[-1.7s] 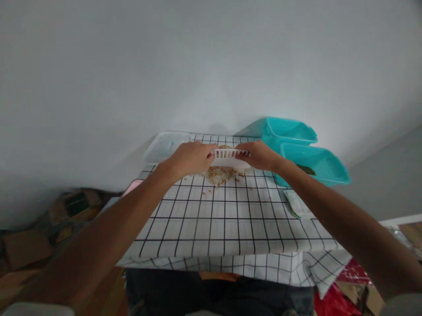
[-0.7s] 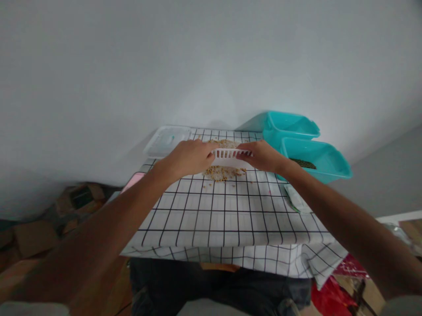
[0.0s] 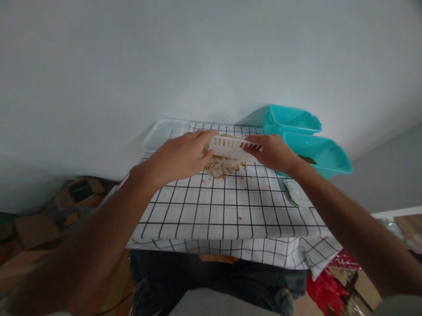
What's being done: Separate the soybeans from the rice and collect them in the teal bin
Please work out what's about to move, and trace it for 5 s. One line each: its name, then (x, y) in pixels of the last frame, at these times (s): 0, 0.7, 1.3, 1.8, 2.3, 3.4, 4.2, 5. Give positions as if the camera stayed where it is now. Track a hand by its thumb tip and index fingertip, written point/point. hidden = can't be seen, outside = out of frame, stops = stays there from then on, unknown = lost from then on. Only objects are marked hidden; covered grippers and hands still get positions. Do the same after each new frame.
white slotted plastic scraper: (232, 148) (247, 243) (234, 144) (222, 148) (220, 150) (223, 152) (224, 156) (210, 151)
left hand: (212, 150)/(218, 132) (226, 252)/(236, 243) (211, 145)/(213, 144) (203, 148)/(206, 148) (202, 151)/(205, 150) (204, 153)/(206, 153) (206, 157)/(208, 157) (192, 156)/(192, 154)
right hand: (248, 147)/(245, 149) (277, 247)/(259, 237) (246, 152)/(239, 148) (233, 152)/(229, 150) (232, 153)/(228, 151) (233, 156)/(229, 154) (235, 161)/(230, 158) (221, 155)/(218, 153)

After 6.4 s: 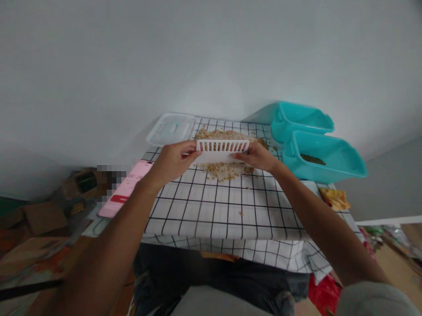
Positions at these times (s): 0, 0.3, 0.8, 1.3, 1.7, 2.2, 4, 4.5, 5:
white slotted plastic scraper: (222, 151) (229, 145) (234, 145) (234, 149) (236, 151) (237, 154) (364, 147) (338, 189) (317, 223)
teal bin with soybeans: (324, 158) (324, 158) (324, 158) (324, 158) (324, 158) (324, 158) (326, 154) (227, 279) (240, 295)
pile of mixed rice and soybeans: (225, 164) (227, 162) (229, 162) (229, 163) (229, 165) (229, 167) (229, 152) stops
left hand: (203, 152)/(204, 151) (211, 146)/(212, 145) (217, 146)/(218, 145) (217, 150)/(217, 149) (219, 152)/(219, 152) (219, 155)/(219, 154) (306, 131)/(293, 118) outside/(195, 259) (205, 289)/(218, 266)
right hand: (233, 156)/(229, 153) (240, 151)/(235, 148) (245, 153)/(239, 148) (244, 155)/(239, 150) (246, 158)/(242, 153) (247, 162)/(244, 158) (403, 147)/(366, 145) unknown

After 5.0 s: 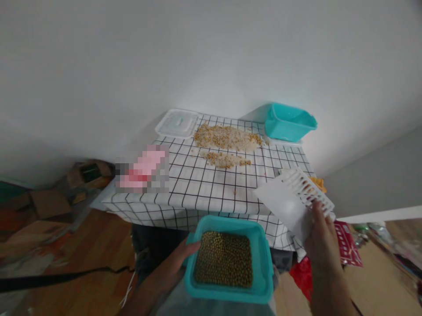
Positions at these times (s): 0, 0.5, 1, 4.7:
white slotted plastic scraper: (293, 200) (251, 179) (258, 188) (234, 155)
teal bin with soybeans: (229, 260) (229, 252) (229, 250) (224, 245)
left hand: (201, 245)/(212, 233) (202, 229)/(211, 222) (201, 228)/(208, 222) (196, 221)/(203, 215)
right hand: (312, 202)/(304, 195) (265, 173)/(262, 171) (273, 182)/(271, 180) (246, 151)/(243, 150)

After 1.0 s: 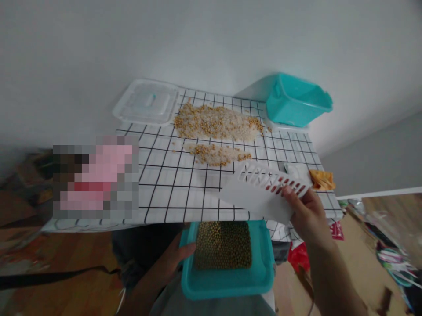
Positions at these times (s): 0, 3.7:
white slotted plastic scraper: (264, 191) (232, 149)
left hand: (195, 242)/(202, 229) (188, 234)/(196, 221)
right hand: (285, 186)/(280, 181) (249, 144)/(243, 141)

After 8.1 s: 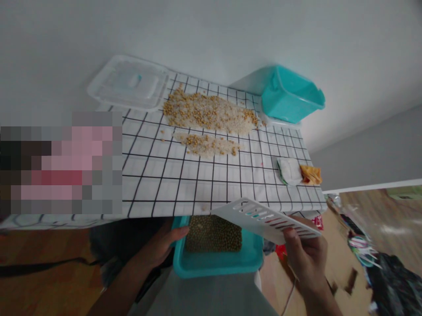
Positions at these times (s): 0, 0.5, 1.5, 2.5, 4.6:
white slotted plastic scraper: (265, 219) (271, 145) (268, 167) (274, 146) (284, 168)
right hand: (284, 229)/(281, 220) (288, 147)/(284, 143) (288, 170)/(283, 166) (292, 149)/(288, 146) (305, 175)/(301, 168)

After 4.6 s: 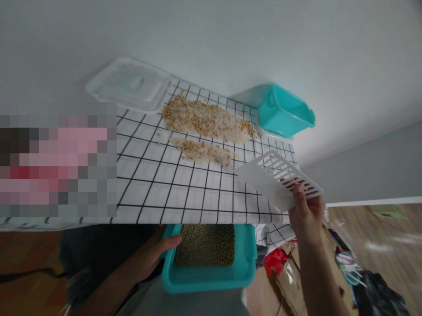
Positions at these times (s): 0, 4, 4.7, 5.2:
white slotted plastic scraper: (277, 179) (208, 128) (207, 134) (204, 141)
teal bin with soybeans: (209, 252) (190, 256) (183, 258) (183, 258)
pile of mixed rice and soybeans: (205, 125) (184, 118) (188, 116) (194, 119)
left hand: (181, 232)/(188, 224) (153, 239)/(168, 227) (146, 239)/(162, 226) (143, 241)/(158, 228)
right hand: (296, 187)/(293, 181) (227, 123)/(223, 121) (223, 130)/(218, 129) (219, 140)/(215, 136)

